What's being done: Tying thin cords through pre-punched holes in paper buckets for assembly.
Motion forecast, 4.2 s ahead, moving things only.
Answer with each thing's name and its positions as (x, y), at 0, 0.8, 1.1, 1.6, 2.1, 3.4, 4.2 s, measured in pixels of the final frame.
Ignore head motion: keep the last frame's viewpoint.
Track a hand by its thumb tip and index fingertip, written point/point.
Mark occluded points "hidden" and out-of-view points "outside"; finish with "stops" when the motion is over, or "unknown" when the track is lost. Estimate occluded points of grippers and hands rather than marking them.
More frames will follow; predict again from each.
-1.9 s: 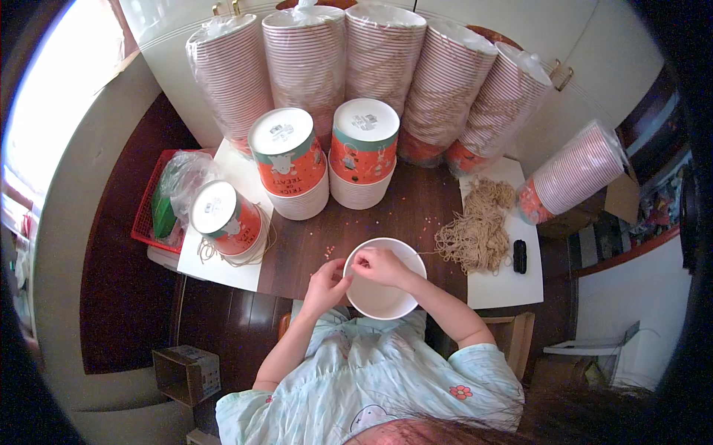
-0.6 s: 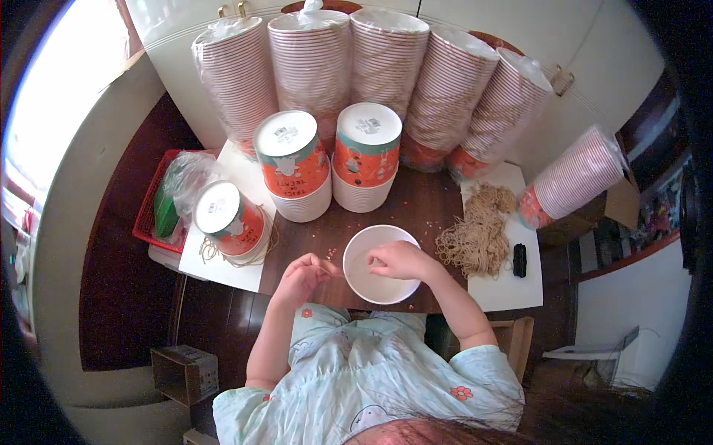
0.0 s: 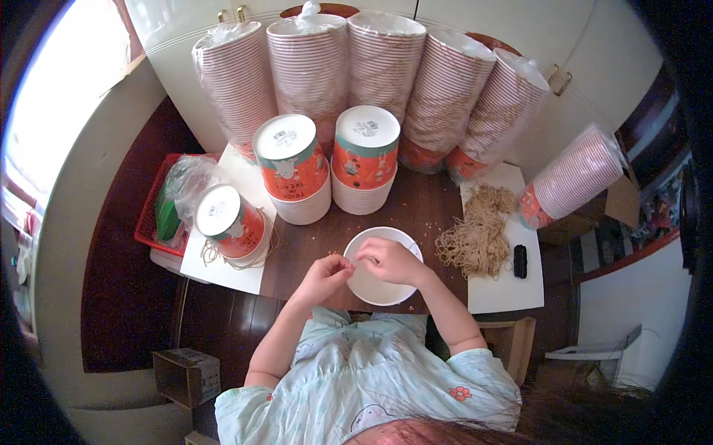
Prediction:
thin twine cord: (359, 261) (347, 268) stops
left hand: (352, 272)/(353, 269) (343, 271)/(340, 269) (343, 268)/(339, 265) (340, 282)/(339, 275) (339, 276)/(340, 270) (340, 273)/(345, 274) (344, 273)/(342, 273)
right hand: (366, 264)/(360, 262) (350, 283)/(352, 274) (349, 275)/(352, 272) (350, 275)/(351, 270) (351, 274)/(352, 269) (348, 281)/(345, 270) (352, 269)/(351, 267)

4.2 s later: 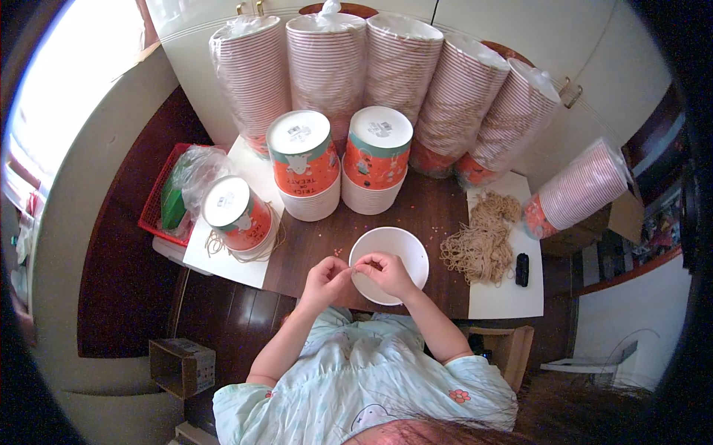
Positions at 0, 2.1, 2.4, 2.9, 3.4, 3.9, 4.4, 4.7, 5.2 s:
left hand: (349, 272)/(347, 271) (350, 275)/(351, 274) (348, 272)/(347, 274) (348, 271)/(348, 271) (347, 272)/(346, 271) (345, 273)/(342, 268) (339, 277)/(335, 273) (339, 279)/(336, 274) (332, 280)/(332, 277)
right hand: (358, 268)/(356, 266) (358, 271)/(357, 267) (358, 271)/(356, 267) (358, 270)/(358, 267) (360, 268)/(360, 266) (353, 265)/(353, 255) (357, 258)/(362, 246) (357, 267)/(360, 258) (361, 270)/(365, 260)

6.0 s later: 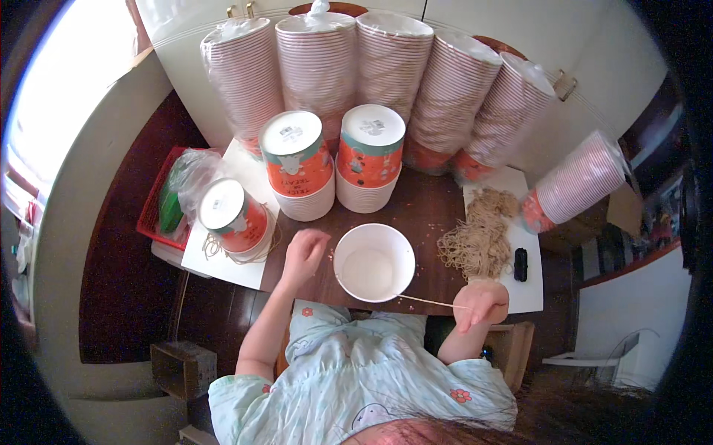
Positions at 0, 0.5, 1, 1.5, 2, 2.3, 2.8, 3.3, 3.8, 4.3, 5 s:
orange printed paper bucket: (374, 263) (372, 269) (395, 257) (393, 265) (396, 266) (398, 266) (403, 263) (397, 255) stops
thin twine cord: (430, 301) (425, 300) (368, 253) (368, 264) (366, 267) (368, 268) (371, 271) (366, 268) (364, 260) (371, 256) (356, 261)
left hand: (327, 244)/(331, 239) (396, 244)/(397, 237) (357, 252)/(352, 247) (358, 271)/(353, 267) (361, 273)/(355, 271) (363, 275)/(357, 272) (366, 282)/(363, 280) (355, 272)/(354, 267) (351, 258)/(350, 259) (366, 267)/(366, 264) (353, 263)/(352, 260)
right hand: (486, 318)/(476, 321) (452, 288)/(441, 293) (377, 258)/(374, 255) (370, 263)/(370, 261) (370, 265)/(372, 265) (370, 266)/(374, 267) (369, 269)/(370, 267) (368, 269)/(368, 265) (378, 262)/(377, 256) (379, 263)/(374, 257) (361, 290)/(365, 283)

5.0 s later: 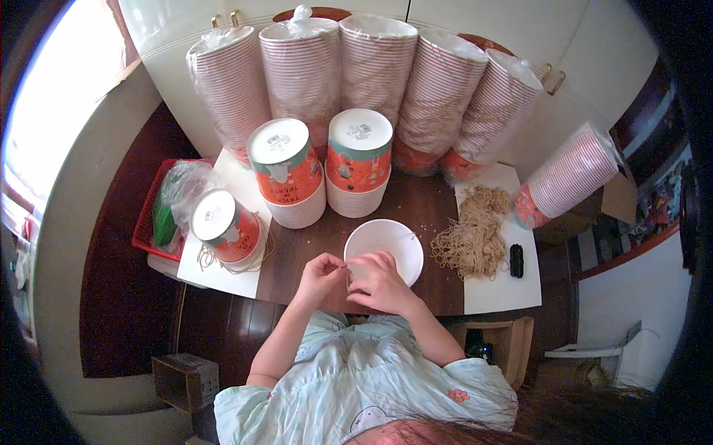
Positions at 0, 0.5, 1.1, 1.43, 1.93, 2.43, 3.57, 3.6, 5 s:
left hand: (345, 268)/(343, 265) (346, 272)/(341, 263) (347, 284)/(344, 277) (340, 277)/(341, 273) (343, 276)/(344, 271) (346, 274)/(344, 270) stops
right hand: (354, 294)/(358, 288) (352, 275)/(354, 263) (354, 272)/(360, 262) (353, 273)/(359, 264) (353, 273)/(359, 264) (353, 274)/(357, 264) (353, 272)/(356, 268) stops

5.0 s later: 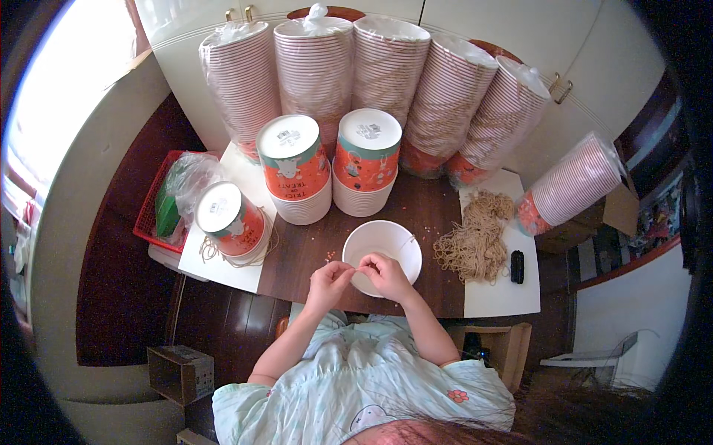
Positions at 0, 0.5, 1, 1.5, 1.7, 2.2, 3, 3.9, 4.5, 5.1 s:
orange printed paper bucket: (382, 258) (381, 258) (381, 259) (381, 258) (381, 258) (381, 257) (321, 240) (219, 212) (225, 219) (230, 215)
thin twine cord: (356, 269) (354, 265) (353, 267) (358, 264) (358, 266) (368, 259) (313, 309) hidden hidden hidden
left hand: (351, 271)/(350, 271) (351, 271)/(347, 266) (349, 274)/(345, 271) (347, 279)/(342, 274) (345, 278)/(342, 274) (344, 276)/(343, 274) (283, 270)/(283, 274) (211, 242)/(207, 239) (229, 229)/(219, 212) (236, 219)/(232, 217)
right hand: (361, 268)/(363, 266) (358, 265)/(359, 265) (355, 264)/(360, 254) (364, 264)/(371, 256) (364, 264)/(370, 256) (371, 260)/(384, 257) (332, 320)/(334, 312) (254, 274)/(241, 258) (271, 287)/(260, 274) (307, 304)/(301, 297)

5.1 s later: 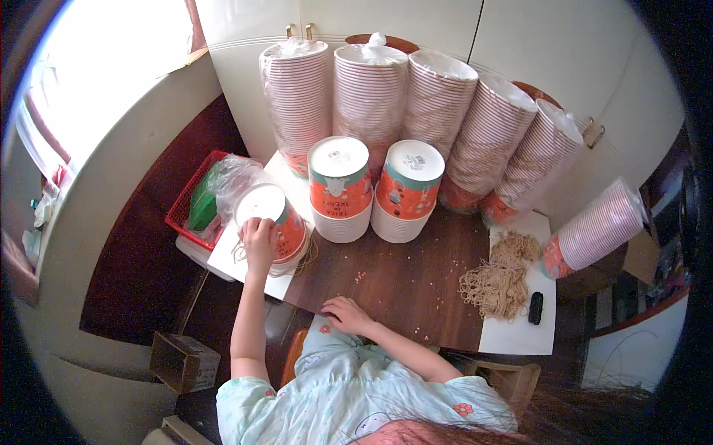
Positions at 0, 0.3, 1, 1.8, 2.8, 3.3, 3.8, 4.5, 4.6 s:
orange printed paper bucket: (340, 177) (340, 177) (340, 177) (340, 177) (340, 177) (338, 174) (307, 141) (396, 288) (398, 298)
left hand: (275, 227)/(272, 224) (283, 227)/(281, 221) (277, 230)/(276, 226) (277, 235)/(277, 228) (336, 179)/(329, 169) (331, 175)/(326, 167) (259, 166)/(253, 160) (353, 294)/(369, 295) (358, 300)/(373, 301)
right hand: (329, 319)/(324, 311) (330, 319)/(325, 312) (326, 311)/(323, 305) (305, 257)/(308, 247) (359, 314)/(361, 303) (358, 313)/(360, 303) (363, 311)/(366, 300) (473, 269)/(450, 241) (457, 262)/(443, 241)

